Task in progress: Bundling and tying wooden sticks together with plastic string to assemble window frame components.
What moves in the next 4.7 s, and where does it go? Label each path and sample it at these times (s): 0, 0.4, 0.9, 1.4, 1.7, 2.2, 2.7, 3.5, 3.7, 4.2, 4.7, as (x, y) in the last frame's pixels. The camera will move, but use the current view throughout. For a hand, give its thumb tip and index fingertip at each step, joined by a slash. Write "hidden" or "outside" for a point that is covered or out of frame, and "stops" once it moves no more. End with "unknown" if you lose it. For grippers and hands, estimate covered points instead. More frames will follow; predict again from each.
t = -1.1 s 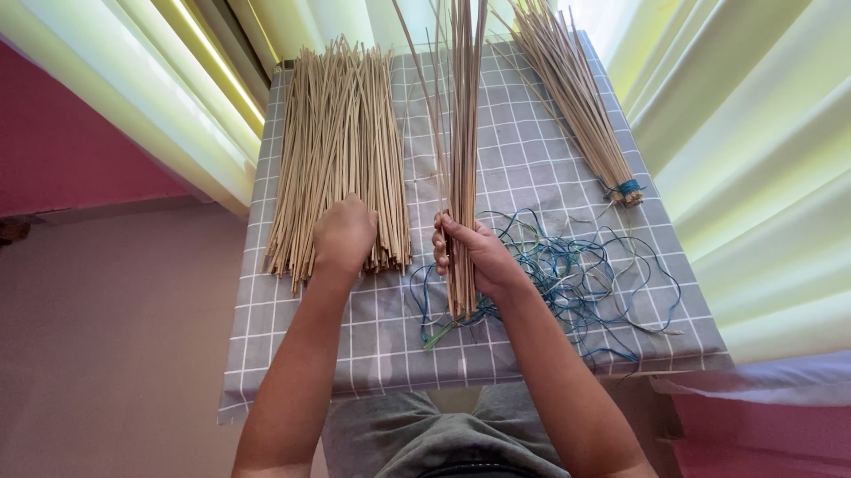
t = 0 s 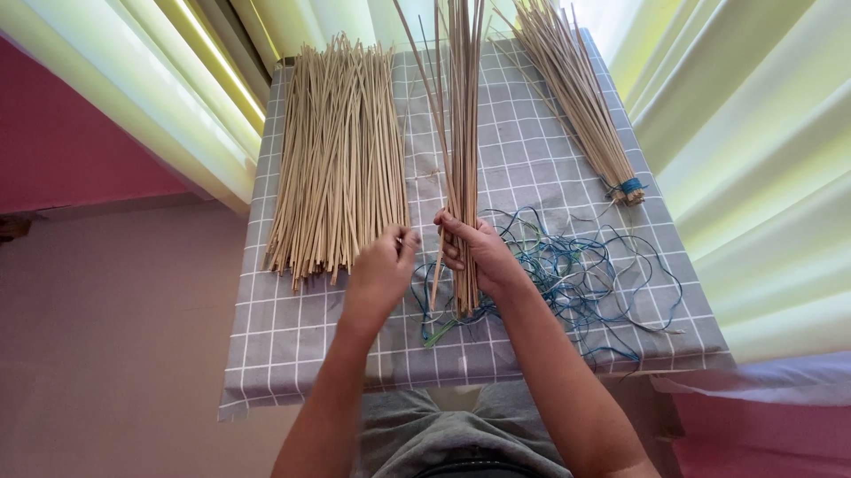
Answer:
thin wooden stick: hidden hidden hidden (341, 165) (403, 165) (440, 170) hidden hidden hidden hidden hidden
left hand: (416, 239)/(414, 247) (373, 220)/(360, 221) (355, 211)/(343, 223) (346, 220)/(342, 225) (377, 230)/(385, 231) (425, 250)/(419, 254) (379, 266)/(376, 286) (443, 273)/(450, 295) (441, 262)/(442, 284) (394, 215)/(399, 213) (398, 208)/(397, 198)
right hand: (444, 214)/(439, 222) (444, 212)/(437, 222) (446, 212)/(437, 214) (449, 212)/(439, 213) (448, 212)/(439, 213) (443, 212)/(440, 225) (443, 217)/(435, 221) (449, 209)/(435, 214) (447, 209)/(438, 216) (454, 208)/(444, 213) (461, 204)/(450, 208)

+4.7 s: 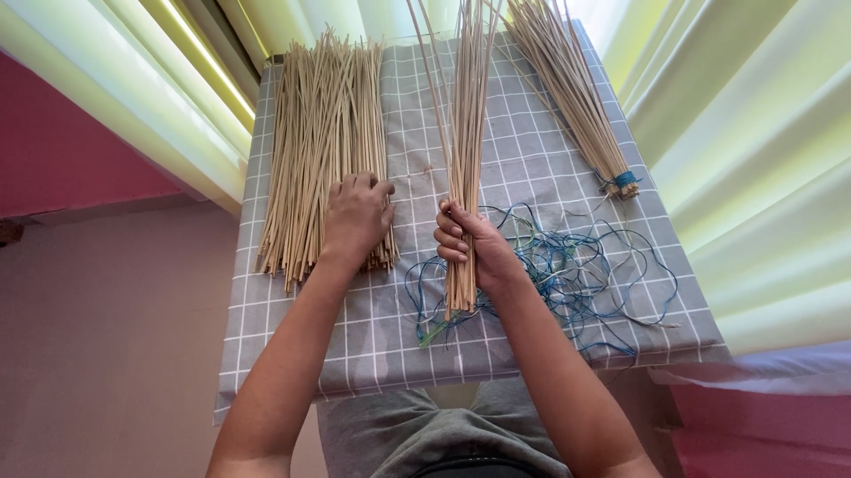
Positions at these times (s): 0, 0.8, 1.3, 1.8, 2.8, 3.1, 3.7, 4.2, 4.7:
untied bunch of wooden sticks: (465, 157) (468, 158) (477, 154) (477, 158) (476, 155) (490, 156) stops
thin wooden stick: hidden hidden (427, 146) (455, 157) hidden hidden hidden hidden hidden
left hand: (391, 207)/(390, 197) (396, 209)/(379, 199) (428, 206)/(420, 211) (413, 226)/(404, 234) (438, 240)/(437, 257) (401, 213)/(381, 219) (391, 215)/(379, 207) (388, 205)/(373, 211) (414, 218)/(413, 226)

